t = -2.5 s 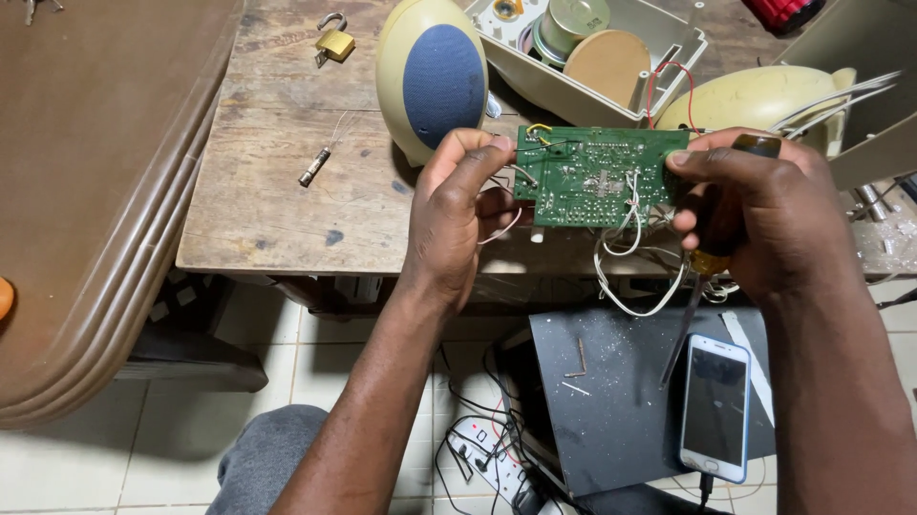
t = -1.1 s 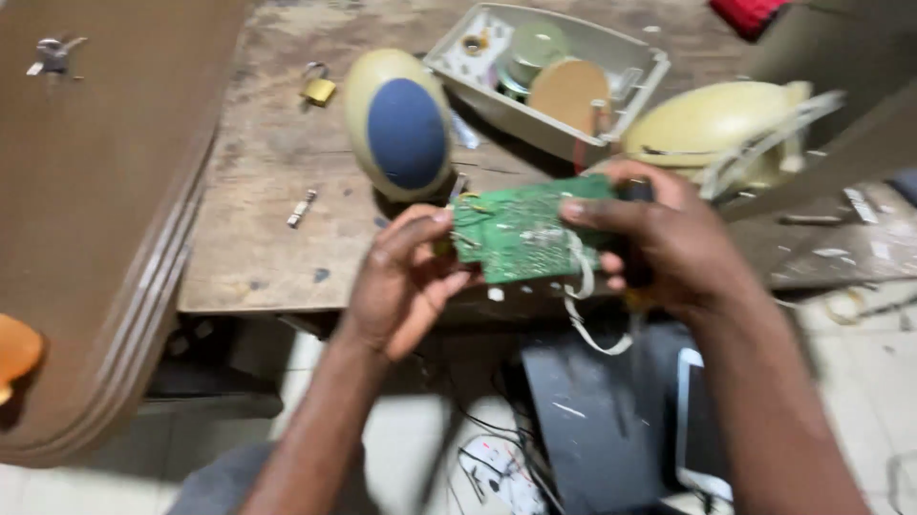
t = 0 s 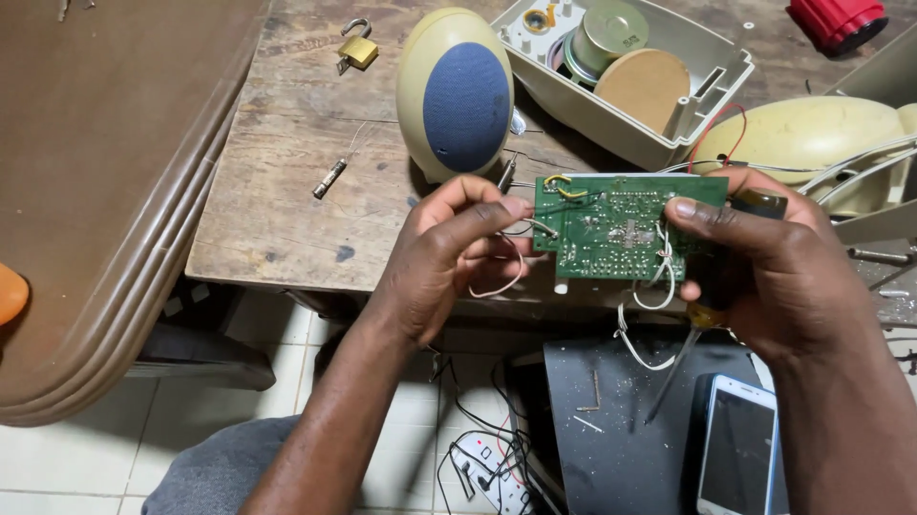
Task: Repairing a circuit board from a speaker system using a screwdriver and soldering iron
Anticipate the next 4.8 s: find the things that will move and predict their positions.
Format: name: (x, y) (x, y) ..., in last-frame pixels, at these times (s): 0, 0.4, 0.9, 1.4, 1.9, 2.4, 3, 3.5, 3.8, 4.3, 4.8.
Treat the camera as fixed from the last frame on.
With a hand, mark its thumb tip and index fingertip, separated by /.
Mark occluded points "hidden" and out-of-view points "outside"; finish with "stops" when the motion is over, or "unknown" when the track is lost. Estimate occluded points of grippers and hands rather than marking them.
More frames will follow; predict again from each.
green circuit board: (625, 225) (631, 226) (633, 225) (648, 218) (650, 217) (646, 220) (628, 231) (612, 245) (610, 250) stops
screwdriver with amber and black handle: (708, 306) (714, 304) (718, 302) (725, 297) (726, 297) (724, 302) (713, 302) (703, 307) stops
left hand: (522, 207)/(495, 213) (516, 201)/(496, 213) (519, 200)/(503, 216) (503, 198)/(520, 201) (499, 213)/(523, 212) (499, 200)/(495, 213) (549, 219)/(539, 187) (558, 201)/(561, 203) (558, 202)/(560, 206) (559, 203)/(553, 212) (556, 198)/(552, 211)
right hand: (674, 213)/(696, 188) (681, 211)/(713, 193) (680, 211)/(718, 192) (698, 209)/(751, 172) (702, 207)/(750, 172) (694, 206)/(731, 188) (670, 213)/(716, 201) (653, 227)/(684, 216) (651, 232)/(678, 220) (649, 231)/(667, 221) (648, 229)/(664, 217)

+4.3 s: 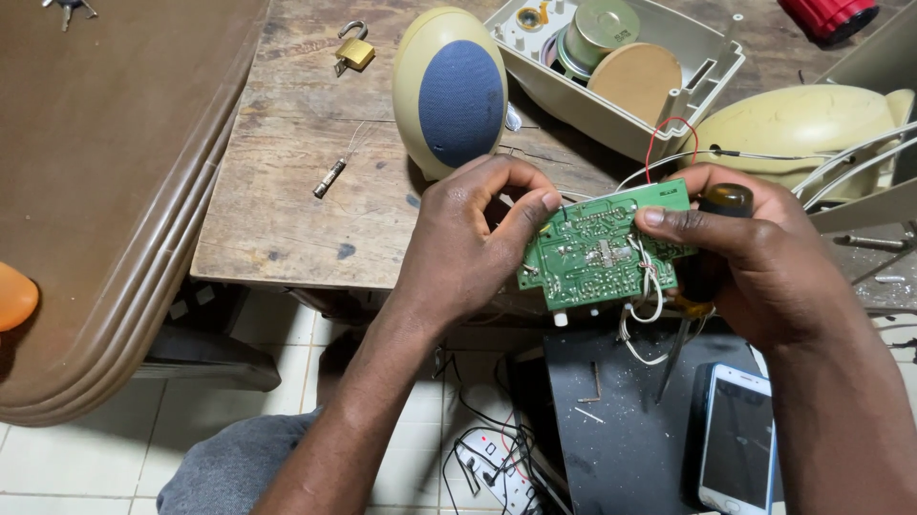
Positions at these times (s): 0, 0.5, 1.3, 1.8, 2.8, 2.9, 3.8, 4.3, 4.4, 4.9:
green circuit board: (603, 246) (604, 244) (630, 223) (626, 228) (629, 234) (627, 240) (625, 250) stops
screwdriver with amber and black handle: (695, 296) (695, 296) (711, 285) (712, 286) stops
left hand: (553, 195)/(548, 204) (549, 190)/(546, 203) (528, 200)/(555, 162) (548, 199)/(561, 193) (520, 206)/(548, 194) (537, 208)/(545, 205) (517, 225)/(545, 224) (515, 220)/(538, 219) (515, 221)/(551, 204) (535, 195)/(504, 231)
right hand: (642, 221)/(660, 211) (642, 219)/(657, 207) (675, 202)/(711, 182) (668, 206)/(707, 191) (674, 211)/(707, 203) (672, 214)/(699, 203) (669, 226)/(688, 210) stops

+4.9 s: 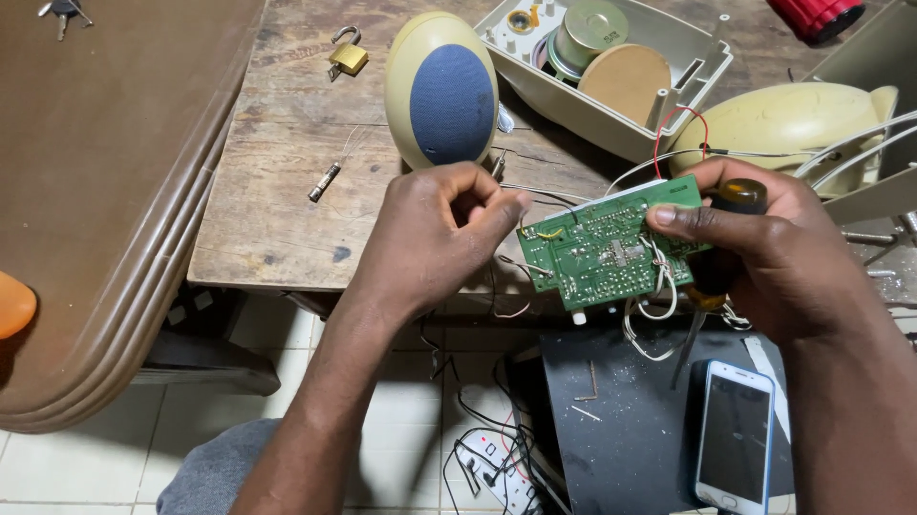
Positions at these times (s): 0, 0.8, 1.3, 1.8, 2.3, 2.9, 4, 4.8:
left hand: (527, 195)/(496, 231) (519, 210)/(511, 239) (522, 201)/(519, 226) (498, 199)/(530, 189) (520, 209)/(519, 209) (523, 202)/(526, 219) (540, 226)/(550, 216) (545, 230)/(538, 231)
right hand: (656, 222)/(682, 206) (639, 220)/(675, 203) (652, 210)/(691, 189) (648, 211)/(681, 193) (647, 214)/(676, 200) (644, 215)/(679, 200) (641, 217)/(670, 198) (633, 221)/(668, 203)

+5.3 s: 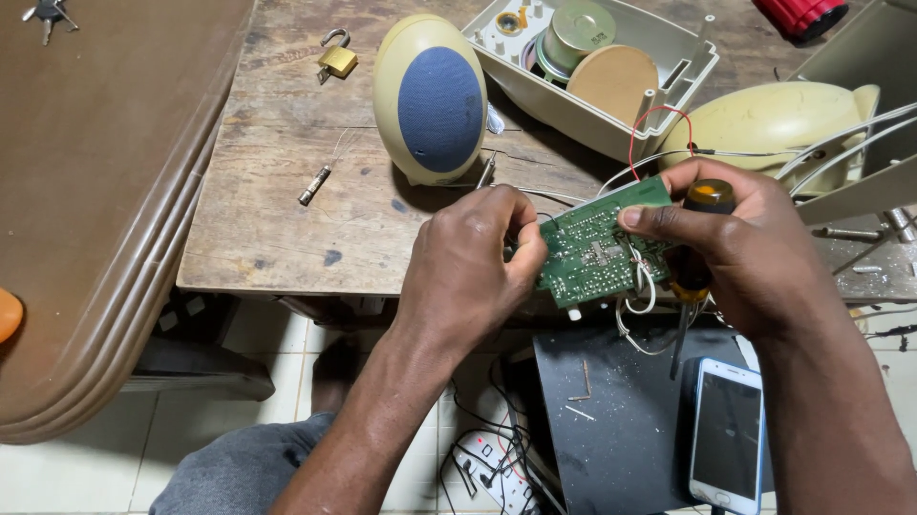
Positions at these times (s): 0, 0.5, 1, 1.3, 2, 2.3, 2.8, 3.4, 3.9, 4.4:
left hand: (525, 228)/(523, 235) (523, 228)/(521, 228) (523, 217)/(527, 197) (526, 217)/(520, 211) (524, 223)/(528, 216) (500, 232)/(537, 213) (501, 223)/(523, 220) (509, 232)/(520, 226) (513, 231)/(511, 241) (504, 211)/(509, 222)

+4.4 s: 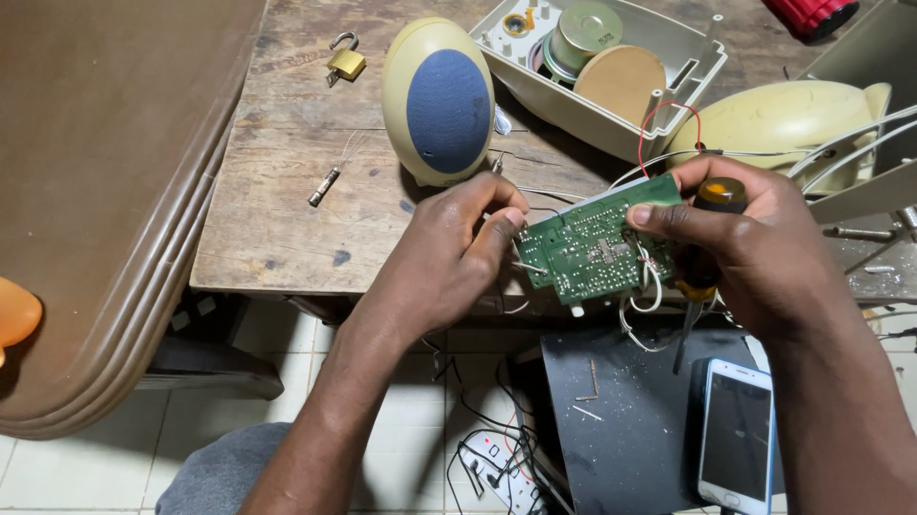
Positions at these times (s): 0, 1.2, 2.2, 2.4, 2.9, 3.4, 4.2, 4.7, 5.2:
left hand: (512, 212)/(517, 223) (528, 220)/(510, 217) (499, 205)/(517, 199) (509, 206)/(523, 188) (513, 214)/(525, 205) (510, 211)/(521, 204) (514, 212)/(520, 217) (513, 209)/(524, 203) (507, 211)/(520, 210)
right hand: (632, 219)/(668, 200) (625, 216)/(655, 200) (625, 203)/(669, 195) (622, 206)/(664, 192) (619, 211)/(657, 195) (624, 210)/(658, 193) (612, 212)/(653, 199) (622, 207)/(664, 196) (616, 212)/(657, 198)

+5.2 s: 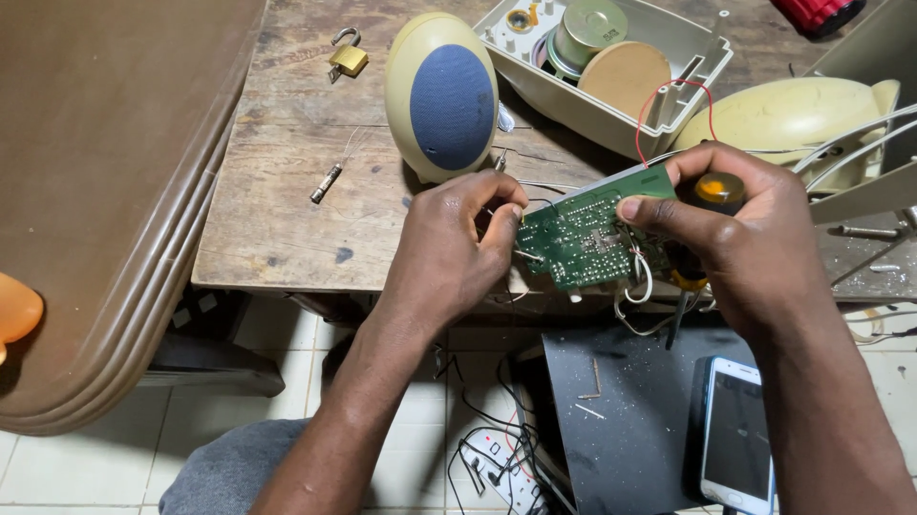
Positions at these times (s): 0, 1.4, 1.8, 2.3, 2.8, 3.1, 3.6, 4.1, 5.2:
left hand: (509, 209)/(523, 208) (515, 211)/(521, 228) (510, 207)/(526, 201) (507, 210)/(516, 196) (517, 218)/(526, 210) (511, 218)/(528, 213) (514, 222)/(521, 219) (510, 221)/(520, 222) (510, 231)/(507, 240)

